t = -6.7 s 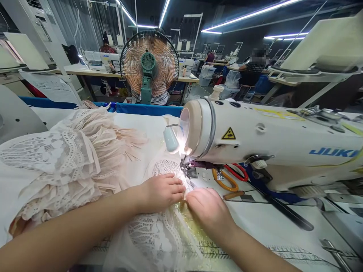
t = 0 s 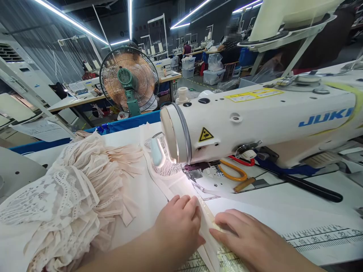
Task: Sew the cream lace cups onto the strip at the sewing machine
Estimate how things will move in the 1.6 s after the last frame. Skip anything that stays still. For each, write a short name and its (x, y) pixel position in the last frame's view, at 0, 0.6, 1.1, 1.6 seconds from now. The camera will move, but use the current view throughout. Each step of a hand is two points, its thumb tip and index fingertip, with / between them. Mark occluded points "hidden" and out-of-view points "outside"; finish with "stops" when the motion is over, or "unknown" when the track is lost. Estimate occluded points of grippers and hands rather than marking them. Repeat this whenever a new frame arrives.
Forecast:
cream lace cup piece with band: (173, 184) (171, 175) (169, 169) (166, 161)
left hand: (207, 244)/(200, 209) (208, 240)/(200, 214) (199, 219)/(195, 202) (190, 203)/(188, 193)
right hand: (237, 245)/(215, 240) (228, 224)/(213, 224) (214, 213)/(195, 198) (215, 211)/(190, 181)

